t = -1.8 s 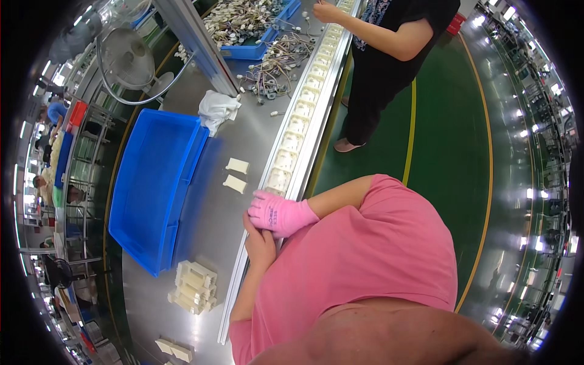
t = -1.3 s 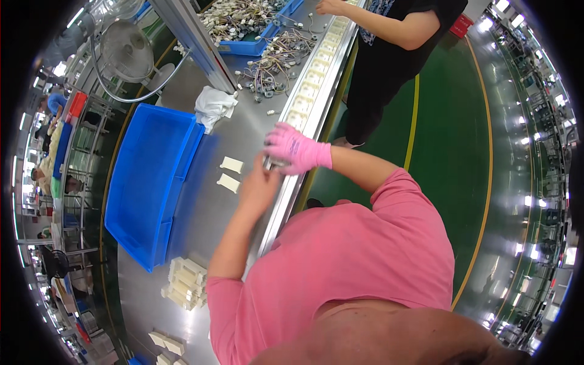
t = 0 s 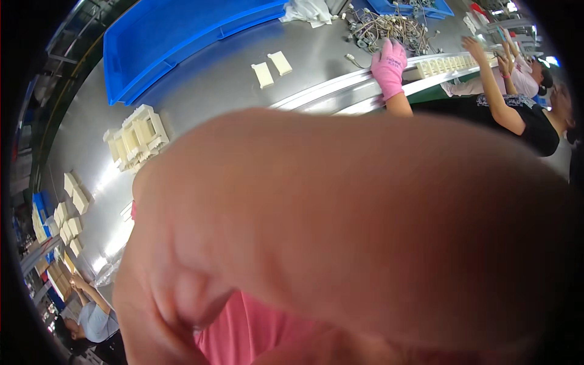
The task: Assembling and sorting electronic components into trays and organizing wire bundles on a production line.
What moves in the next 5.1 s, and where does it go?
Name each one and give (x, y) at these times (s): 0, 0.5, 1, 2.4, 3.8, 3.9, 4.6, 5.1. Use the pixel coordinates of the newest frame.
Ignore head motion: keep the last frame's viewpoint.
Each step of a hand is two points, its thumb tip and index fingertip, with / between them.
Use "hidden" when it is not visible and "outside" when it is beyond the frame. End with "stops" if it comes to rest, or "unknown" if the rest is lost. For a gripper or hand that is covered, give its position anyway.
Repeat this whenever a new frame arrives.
cream plastic cover plate: (263, 75) (263, 75) (263, 75) (265, 78) (210, 98) (210, 99) hidden hidden
cream plastic cover plate: (279, 63) (279, 63) (279, 63) (279, 63) (279, 63) (279, 63) (279, 63) (255, 71)
cream plastic housing: hidden hidden hidden (140, 121) (207, 89) (208, 89) (245, 127) hidden
cream plastic housing: (151, 127) (151, 127) (151, 127) (151, 127) (151, 127) (151, 127) (151, 127) (175, 133)
left hand: (55, 299)/(145, 288) (31, 239)/(39, 235) (30, 217)/(30, 205) (144, 112)/(146, 104) (199, 89)/(208, 81) (199, 89)/(209, 81) (219, 106)/(228, 106) (176, 114)/(178, 113)
right hand: (377, 51)/(384, 38) (369, 56)/(375, 46) (369, 53)/(373, 48) (276, 63)/(281, 53) (214, 99)/(215, 79) (214, 100)/(214, 80) (249, 116)/(242, 86) (262, 85)/(269, 75)

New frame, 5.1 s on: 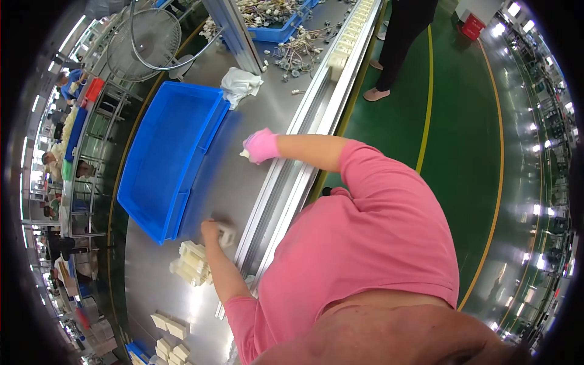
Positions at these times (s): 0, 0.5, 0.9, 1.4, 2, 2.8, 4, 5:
cream plastic cover plate: (245, 152) (239, 166) (235, 176) (219, 191) (228, 190) hidden hidden hidden
cream plastic housing: (224, 235) (234, 211) (208, 202) (209, 198) (222, 197) hidden hidden hidden
left hand: (215, 221)/(217, 220) (226, 213)/(225, 211) (207, 202)/(208, 200) (214, 194)/(216, 185) (231, 188)/(233, 182) (250, 196)/(253, 196) (184, 310)/(172, 308) (192, 321)/(174, 323)
right hand: (256, 159)/(255, 148) (254, 165)/(245, 151) (238, 175)/(238, 174) (227, 195)/(216, 179) (232, 183)/(213, 172) (314, 96)/(321, 86) (256, 253)/(236, 242) (271, 246)/(250, 232)

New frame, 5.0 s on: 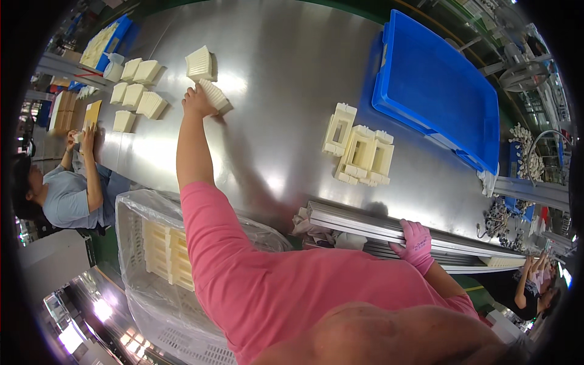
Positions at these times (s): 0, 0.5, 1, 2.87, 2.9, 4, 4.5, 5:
stack of cream cover plates: (214, 97) (264, 106) (441, 186) (440, 201) stops
wire harness with connectors and gray rings: hidden hidden hidden hidden hidden hidden (499, 215) (513, 234)
left hand: (211, 112)/(198, 83) (274, 120)/(252, 96) (440, 196)/(434, 183) (461, 251)/(470, 245) (463, 252)/(472, 246) (486, 202)/(488, 200) (501, 215)/(500, 213) (513, 235)/(510, 235)
right hand: (392, 245)/(403, 221) (389, 238)/(401, 217) (444, 188)/(454, 172) (455, 277)/(465, 273) (453, 280)/(461, 275) (466, 277)/(465, 273) (488, 269)/(489, 265) (513, 250)/(518, 245)

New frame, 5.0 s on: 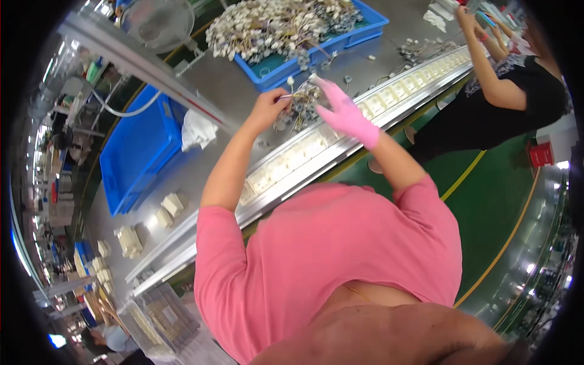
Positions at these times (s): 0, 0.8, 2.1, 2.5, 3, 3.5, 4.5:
wire harness with connectors and gray rings: (290, 95) (273, 89) (279, 101) (275, 110) (297, 110) (295, 117) (312, 143)
left hand: (289, 98)/(290, 102) (277, 95)/(281, 98) (290, 108)/(299, 118) (287, 100)/(299, 96) (295, 105)/(301, 114) (311, 112)/(309, 120) (317, 135)/(313, 130)
right hand: (320, 103)/(317, 88) (322, 41)/(318, 44) (312, 56)/(306, 51) (305, 114)/(294, 97) (316, 112)/(308, 100) (322, 118)/(318, 110) (329, 137)/(323, 130)

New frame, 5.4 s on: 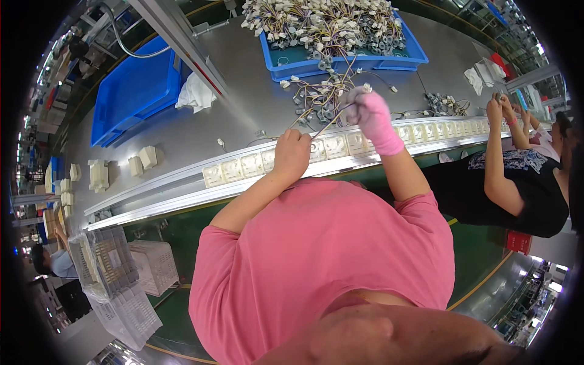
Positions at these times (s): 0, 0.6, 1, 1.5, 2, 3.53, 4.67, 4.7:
wire harness with connectors and gray rings: (318, 133) (309, 136) (312, 139) (314, 138) (315, 138) (315, 139) (313, 146) (313, 146)
left hand: (307, 145)/(307, 141) (307, 145)/(310, 140) (309, 143)/(308, 140) (311, 142)/(309, 140) (312, 141)/(310, 140) (312, 143)/(311, 138) (274, 102)/(274, 114) (275, 96)/(279, 109)
right hand: (356, 100)/(348, 95) (326, 130)/(314, 114) (323, 143)/(322, 134) (325, 139)/(323, 132) (334, 126)/(326, 119) (328, 139)/(329, 133) (311, 127)/(309, 116) (309, 124)/(305, 113)

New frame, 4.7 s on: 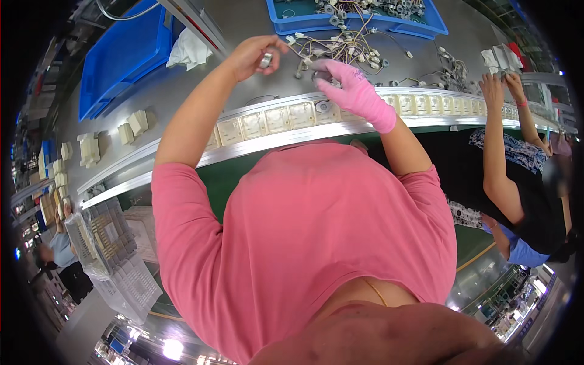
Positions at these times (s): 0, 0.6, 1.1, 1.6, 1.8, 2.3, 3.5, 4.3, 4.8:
wire harness with connectors and gray rings: (294, 52) (297, 68) (297, 91) (281, 91) (284, 93) (279, 103) (274, 106) (297, 104) (293, 108)
left hand: (278, 49)/(282, 63) (298, 63)/(295, 79) (290, 105)/(285, 102) (280, 108)/(278, 104) (281, 107)/(280, 102) (282, 107)/(281, 100) (283, 106)/(281, 101) (293, 107)/(292, 100) (261, 108)/(259, 90)
right hand: (318, 83)/(314, 70) (310, 80)/(309, 64) (303, 117)/(302, 104) (292, 120)/(290, 108) (290, 120)/(292, 112) (292, 118)/(296, 110) (290, 112)/(293, 107) (309, 106)/(304, 98) (317, 82)/(303, 61)

